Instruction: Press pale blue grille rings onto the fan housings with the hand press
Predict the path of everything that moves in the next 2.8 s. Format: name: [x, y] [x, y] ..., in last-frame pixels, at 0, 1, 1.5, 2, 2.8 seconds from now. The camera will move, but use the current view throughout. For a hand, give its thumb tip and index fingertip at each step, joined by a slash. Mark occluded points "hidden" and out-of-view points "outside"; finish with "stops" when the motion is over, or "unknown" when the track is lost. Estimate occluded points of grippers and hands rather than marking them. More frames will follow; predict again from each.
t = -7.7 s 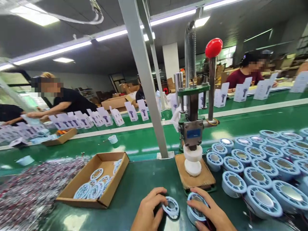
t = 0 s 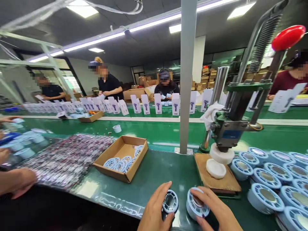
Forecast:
pale blue fan housing: [197, 204] [203, 196] [201, 199] [208, 159] [219, 162]
pale blue grille ring: [169, 201] [201, 196] [200, 199] [205, 157] hidden
right hand: [198, 209]/[188, 190] [210, 213]/[209, 182] [208, 211]/[201, 184] outside [293, 22]/[262, 35]

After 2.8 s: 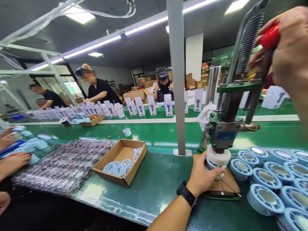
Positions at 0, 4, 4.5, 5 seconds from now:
pale blue fan housing: [215, 166] outside hidden hidden
hand press lever with red knob: [260, 82] [256, 89] stops
right hand: [279, 22]/[250, 36] outside unknown

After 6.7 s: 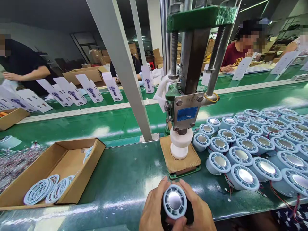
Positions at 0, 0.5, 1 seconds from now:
pale blue fan housing: [175, 203] [176, 206] [166, 185]
pale blue grille ring: [175, 201] [176, 202] [166, 186]
right hand: [172, 212]/[180, 183] [177, 210]/[186, 184] [199, 199]/[185, 170]

